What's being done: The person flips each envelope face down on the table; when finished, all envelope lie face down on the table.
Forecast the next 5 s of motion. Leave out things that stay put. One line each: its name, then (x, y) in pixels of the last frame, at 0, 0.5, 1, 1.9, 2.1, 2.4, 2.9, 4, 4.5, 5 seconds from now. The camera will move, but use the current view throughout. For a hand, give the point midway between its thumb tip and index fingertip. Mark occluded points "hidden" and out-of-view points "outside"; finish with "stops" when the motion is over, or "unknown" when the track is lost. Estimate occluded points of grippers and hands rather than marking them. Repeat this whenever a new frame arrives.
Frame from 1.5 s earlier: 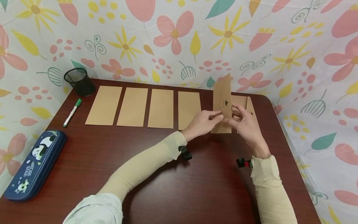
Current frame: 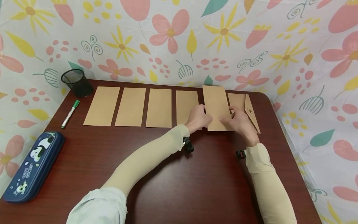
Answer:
brown paper envelope: (243, 110) (243, 110) (243, 110) (245, 112) (246, 113) (248, 113) (250, 110) (253, 107) (254, 105) (250, 100)
left hand: (214, 116) (213, 122) (213, 121) (228, 121) (234, 124) (239, 124) (243, 117) (243, 116) (258, 114) (260, 114)
right hand: (230, 112) (230, 116) (231, 117) (262, 120) (267, 122) (270, 122) (272, 117) (264, 115) (261, 112) (254, 116)

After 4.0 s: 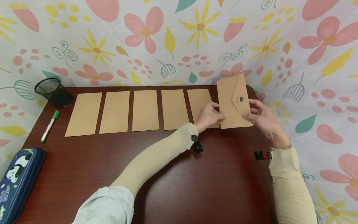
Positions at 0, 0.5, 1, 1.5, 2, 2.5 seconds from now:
brown paper envelope: (234, 102) (235, 100) (230, 95) (233, 102) (233, 103) (232, 106)
left hand: (228, 111) (242, 108) (244, 107) (234, 108) (231, 112) (230, 118)
right hand: (248, 108) (245, 106) (238, 110) (242, 110) (247, 109) (246, 111)

